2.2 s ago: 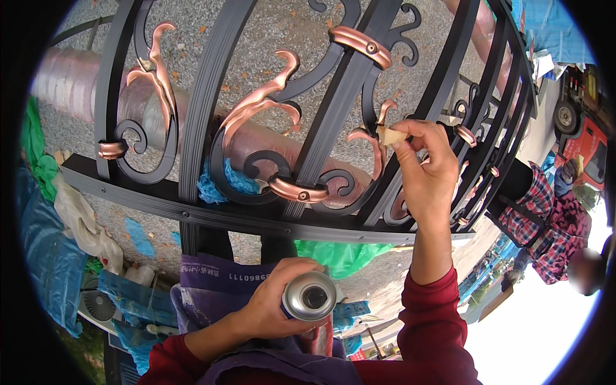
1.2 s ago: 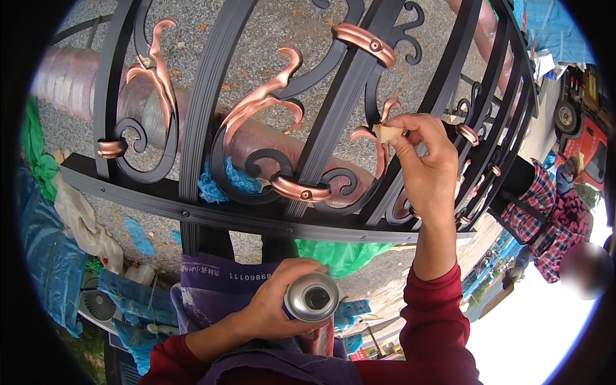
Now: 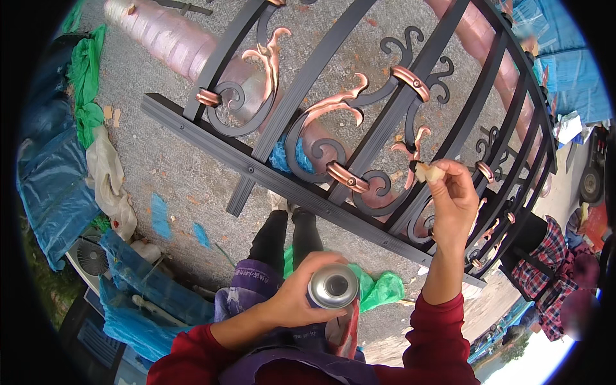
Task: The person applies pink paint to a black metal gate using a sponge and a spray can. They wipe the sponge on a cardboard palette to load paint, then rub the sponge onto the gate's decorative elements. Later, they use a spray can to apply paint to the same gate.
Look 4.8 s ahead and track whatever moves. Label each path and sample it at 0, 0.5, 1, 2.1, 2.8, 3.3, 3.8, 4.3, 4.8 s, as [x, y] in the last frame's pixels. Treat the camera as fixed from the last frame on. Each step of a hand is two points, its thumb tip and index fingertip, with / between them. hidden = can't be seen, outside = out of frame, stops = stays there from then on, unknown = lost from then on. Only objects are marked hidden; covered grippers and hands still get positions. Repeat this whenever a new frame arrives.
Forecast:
silver and lavender spray can: [332, 287] [299, 285] [310, 286] [269, 266] hidden hidden hidden hidden [304, 291]
small beige sponge piece: [428, 172] [400, 121] [416, 194] [284, 42] [284, 41] [280, 34] [278, 42] [297, 10] [411, 204]
left hand: [342, 313]/[339, 256] [312, 310]/[300, 252] [321, 313]/[317, 259] [289, 294]/[263, 233] unknown
right hand: [428, 176]/[434, 165] [401, 129]/[405, 117] [415, 195]/[420, 185] [294, 37]/[282, 34] [294, 37]/[282, 32] [290, 29]/[278, 25] [287, 36]/[275, 31] [308, 10]/[298, 2] [411, 206]/[417, 196]

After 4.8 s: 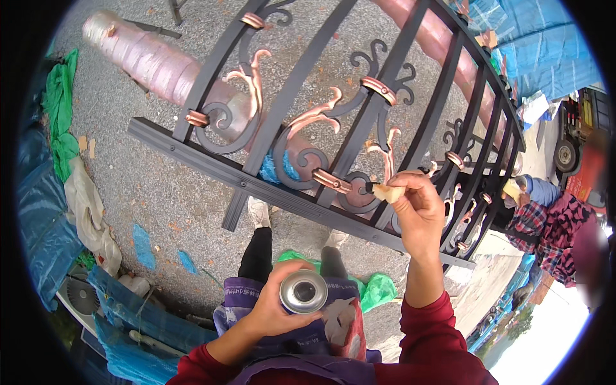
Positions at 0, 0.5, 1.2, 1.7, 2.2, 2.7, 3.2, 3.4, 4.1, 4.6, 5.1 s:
silver and lavender spray can: [303, 292] [420, 306] [420, 301] [411, 301] stops
small beige sponge piece: [387, 193] [451, 268] [459, 217] [455, 194] [458, 196] [457, 194] [454, 194] [460, 195] [456, 197] [457, 198] [497, 222]
left hand: [320, 317]/[302, 266] [419, 323]/[426, 286] [421, 316]/[425, 282] [414, 316]/[415, 282] stops
right hand: [388, 194]/[391, 184] [451, 269]/[456, 264] [460, 219]/[463, 214] [460, 192]/[459, 188] [462, 193]/[461, 192] [463, 191]/[461, 190] [460, 191]/[457, 189] [466, 191]/[463, 190] [462, 194]/[459, 192] [463, 195]/[460, 193] [496, 223]/[500, 219]

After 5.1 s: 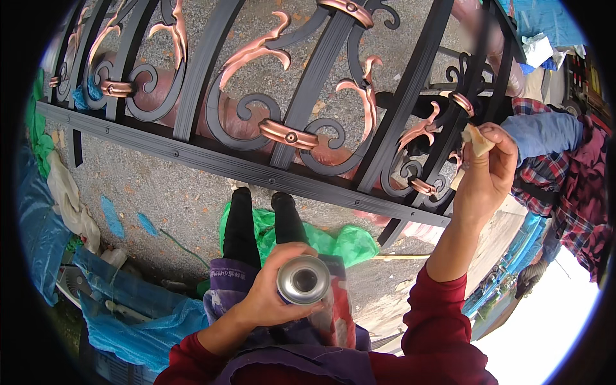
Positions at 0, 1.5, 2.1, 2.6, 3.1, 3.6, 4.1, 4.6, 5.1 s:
silver and lavender spray can: [303, 280] [339, 282] [338, 281] stops
small beige sponge piece: [477, 141] [418, 202] [420, 206] [416, 202] [438, 193] [434, 186] [428, 187] [435, 188] [430, 186]
left hand: [319, 307]/[303, 248] [345, 308]/[346, 255] stops
right hand: [475, 141]/[484, 134] [416, 210]/[425, 203] [416, 212]/[426, 206] [415, 209]/[424, 205] [438, 195]/[443, 190] [438, 190]/[439, 183] stops

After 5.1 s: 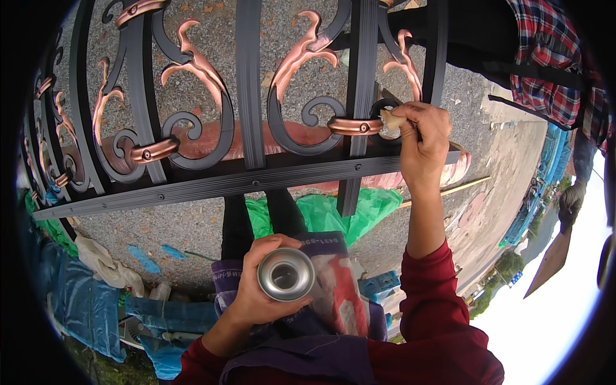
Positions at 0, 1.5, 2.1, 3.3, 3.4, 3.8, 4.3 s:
silver and lavender spray can: [286, 274] [286, 276] [286, 278] [278, 282] stops
small beige sponge piece: [392, 120] [401, 133] [401, 152] [377, 157] [374, 154] [350, 147] [359, 154]
left hand: [311, 302]/[277, 243] [311, 302]/[278, 246] [310, 303]/[278, 248] [304, 308]/[269, 253] unknown
right hand: [405, 119]/[401, 112] [410, 134]/[410, 126] [401, 154]/[407, 146] [382, 164]/[384, 153] [378, 162]/[380, 150] [361, 154]/[361, 142] [363, 160]/[369, 150]

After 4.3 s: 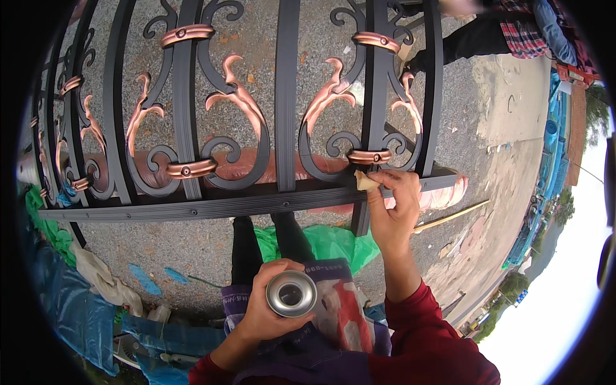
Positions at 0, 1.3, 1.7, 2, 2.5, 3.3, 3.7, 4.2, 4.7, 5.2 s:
silver and lavender spray can: [292, 294] [295, 283] [292, 283] [296, 285] [296, 288] [257, 293] [238, 299] [203, 325] [163, 350] [157, 383]
small beige sponge piece: [366, 181] [377, 117] [419, 136] [423, 141] [398, 150] [306, 93] [308, 110] [279, 193] [222, 254] [226, 247]
left hand: [314, 317]/[284, 267] [319, 306]/[289, 255] [317, 307]/[287, 257] [319, 308]/[290, 257] [317, 306]/[289, 258] [283, 312]/[245, 264] [267, 318]/[222, 270] [233, 346]/[183, 296] [198, 375]/[139, 321] outside/[122, 355]
right hand: [370, 186]/[375, 177] [384, 124]/[388, 112] [418, 143]/[425, 135] [423, 146]/[428, 140] [400, 153]/[405, 144] [311, 104]/[314, 85] [311, 117]/[321, 98] [281, 203]/[287, 184] [230, 264]/[231, 246] [233, 258]/[235, 237]

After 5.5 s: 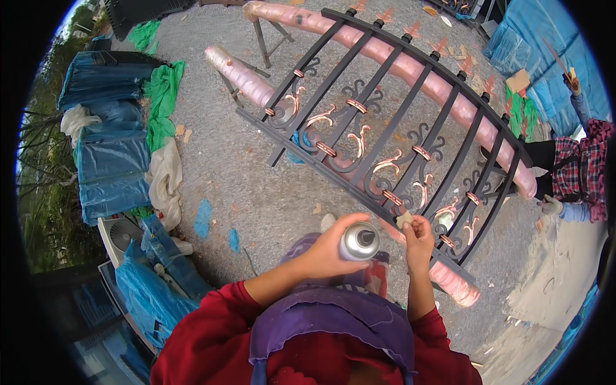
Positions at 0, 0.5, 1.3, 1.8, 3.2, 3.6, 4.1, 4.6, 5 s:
silver and lavender spray can: [358, 243] [316, 218] [236, 156] [355, 190] [469, 239] [449, 233] [394, 221] [332, 213] [362, 222]
small beige sponge piece: [404, 220] [396, 204] [325, 181] [385, 208] [439, 258] [447, 244] [437, 210] [437, 207] [472, 252]
left hand: [365, 267]/[366, 216] [325, 244]/[320, 192] [236, 174]/[244, 124] [351, 211]/[364, 146] [463, 258]/[484, 204] [435, 258]/[462, 204] [387, 250]/[406, 197] [325, 240]/[349, 191] [352, 246]/[377, 208]
right hand: [405, 224]/[410, 218] [397, 207]/[401, 201] [322, 187]/[331, 183] [383, 213]/[388, 211] [438, 261]/[439, 260] [446, 248]/[447, 247] [436, 217]/[435, 213] [434, 212]/[437, 212] [470, 253]/[473, 256]

